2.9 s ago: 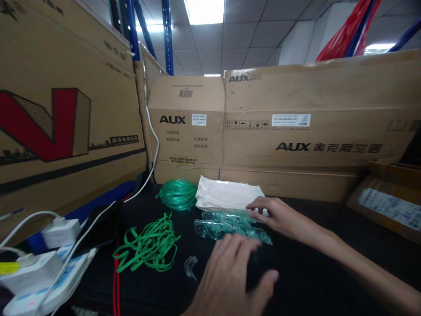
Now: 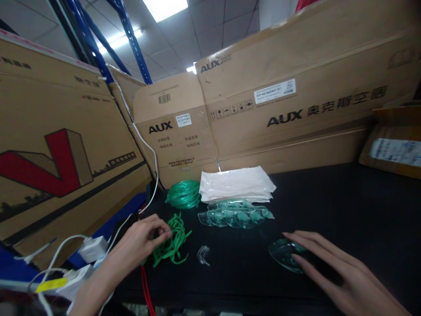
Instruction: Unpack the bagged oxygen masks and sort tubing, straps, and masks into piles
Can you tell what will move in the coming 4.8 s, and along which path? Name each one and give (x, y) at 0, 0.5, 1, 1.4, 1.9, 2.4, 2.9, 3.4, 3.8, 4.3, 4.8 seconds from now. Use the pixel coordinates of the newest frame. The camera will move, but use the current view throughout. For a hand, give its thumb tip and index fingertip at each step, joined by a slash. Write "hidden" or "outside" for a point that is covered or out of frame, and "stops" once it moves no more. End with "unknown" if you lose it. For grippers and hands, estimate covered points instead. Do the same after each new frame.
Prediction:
clear green oxygen mask: (288, 255) (291, 256) (291, 254) (311, 250) (307, 243) (307, 243) (307, 243) (307, 243) (302, 243) (292, 238) (293, 237)
green elastic strap: (170, 235) (152, 174) (236, 111) (278, 252) (266, 247) (266, 247) (266, 247) (268, 239) (270, 236) (264, 235) (251, 239)
left hand: (171, 230)/(169, 236) (139, 124)/(135, 123) (215, 98)/(213, 96) (249, 255)/(251, 250) (211, 275)/(215, 248) (211, 262)/(211, 241) (215, 256)/(219, 243) (294, 268)/(309, 272) (286, 252)/(297, 254) (274, 250)/(278, 252) (213, 244)/(214, 240)
right hand: (299, 263)/(285, 238) (295, 259)/(284, 237) (297, 259)/(284, 237) (313, 252)/(303, 231) (319, 250)/(303, 223) (291, 287)/(277, 260) (292, 275)/(285, 275) (295, 266)/(294, 272) (310, 245)/(297, 227) (292, 241)/(290, 226) (292, 242)/(289, 227)

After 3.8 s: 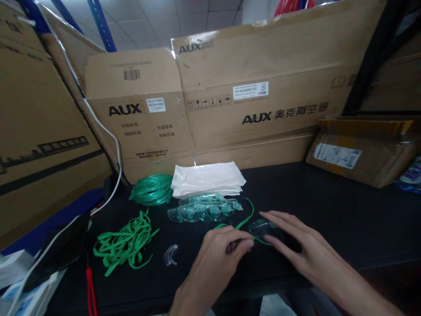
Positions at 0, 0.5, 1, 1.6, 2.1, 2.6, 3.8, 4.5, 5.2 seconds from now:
clear green oxygen mask: (264, 231) (257, 228) (258, 227) (258, 228) (257, 229) (257, 229) (235, 237) (235, 246) (236, 246)
green elastic strap: (238, 227) (233, 228) (220, 233) stops
metal nose clip: hidden hidden hidden hidden hidden (189, 251) (218, 230) (221, 234) (224, 239)
left hand: (251, 242)/(260, 242) (241, 241)/(244, 242) (182, 243)/(183, 238) (173, 242)/(178, 246) (177, 238)/(182, 241) (185, 251)/(194, 249) (222, 241)/(223, 222) (217, 251)/(228, 232) (225, 245)/(237, 233)
right hand: (270, 233)/(261, 217) (256, 231)/(255, 217) (257, 231)/(255, 218) (258, 234)/(254, 218) (257, 233)/(253, 218) (257, 233)/(253, 218) (233, 243)/(231, 228) (230, 257)/(225, 239) (233, 247)/(228, 235)

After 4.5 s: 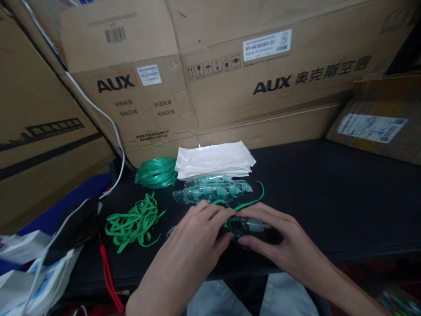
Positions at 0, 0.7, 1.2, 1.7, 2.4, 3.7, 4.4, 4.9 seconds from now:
clear green oxygen mask: (245, 228) (247, 228) (247, 229) (247, 216) (231, 201) (239, 205) (240, 208) (240, 212)
metal nose clip: (230, 217) (233, 222) (232, 221) (230, 206) (213, 201) (223, 199) (219, 196) (220, 202)
left hand: (226, 233)/(237, 214) (234, 228)/(248, 216) (236, 227)/(241, 212) (233, 206)/(222, 219) (220, 192)/(220, 206) (228, 193)/(225, 204) (222, 192)/(222, 213) (223, 197)/(220, 219)
right hand: (240, 239)/(234, 222) (243, 230)/(237, 217) (243, 227)/(236, 219) (244, 215)/(239, 202) (222, 205)/(214, 185) (227, 206)/(218, 194) (231, 211)/(216, 191) (231, 214)/(216, 195)

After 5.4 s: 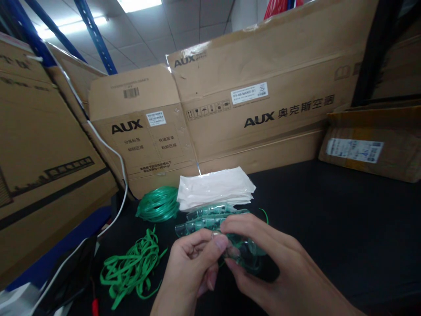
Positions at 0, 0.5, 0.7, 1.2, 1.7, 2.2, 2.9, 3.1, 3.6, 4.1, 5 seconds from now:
clear green oxygen mask: (243, 249) (242, 249) (246, 247) (239, 245) (239, 235) (237, 240) (244, 247) (247, 257) (248, 258) (250, 258) (243, 268)
metal nose clip: (224, 240) (224, 247) (226, 238) (220, 227) (227, 227) (224, 228) (230, 239) (232, 246) (234, 243) (237, 245) hidden
left hand: (228, 234)/(228, 251) (225, 227)/(229, 248) (234, 233)/(231, 244) (224, 226)/(221, 245) (227, 231)/(224, 241) (220, 229)/(219, 233) (230, 239)/(225, 243) (232, 244)/(227, 245) (233, 242)/(229, 246) (235, 239)/(230, 244) (234, 268)/(232, 268)
right hand: (239, 254)/(219, 245) (234, 255)/(216, 235) (237, 250)/(217, 236) (227, 259)/(216, 224) (233, 246)/(228, 219) (232, 233)/(216, 231) (234, 247)/(232, 248) (237, 265)/(239, 259) (235, 257)/(236, 253) (243, 259)/(242, 254) (251, 248)/(245, 262)

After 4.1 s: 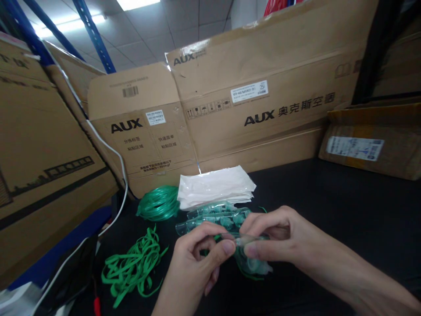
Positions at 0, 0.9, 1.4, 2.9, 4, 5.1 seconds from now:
clear green oxygen mask: (251, 255) (244, 265) (234, 251) (240, 252) (234, 253) (217, 226)
metal nose clip: (238, 242) hidden hidden hidden hidden (208, 220)
left hand: (236, 237)/(231, 242) (236, 266)/(234, 265) (233, 262)/(232, 260) (224, 249)/(234, 260) (237, 256)/(234, 266) (211, 220)/(211, 223)
right hand: (245, 257)/(243, 252) (252, 246)/(246, 259) (236, 270)/(239, 266) (238, 263)/(244, 277) (239, 251)/(243, 274) outside

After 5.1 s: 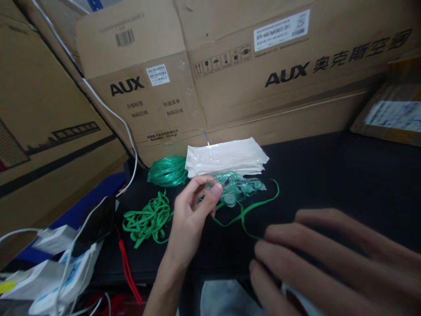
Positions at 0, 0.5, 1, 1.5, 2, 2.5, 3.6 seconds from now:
clear green oxygen mask: (226, 191) (228, 198) (275, 196) (322, 194) (337, 184) (281, 176) (254, 188)
green elastic strap: (242, 212) (242, 212) (242, 212) (242, 212) (238, 210) (198, 213) (226, 218)
left hand: (220, 185)/(220, 189) (224, 185)/(223, 186) (242, 195)/(231, 188) (291, 191)/(288, 189) (287, 194)/(291, 192) (263, 195)/(266, 195) (241, 189)/(242, 192)

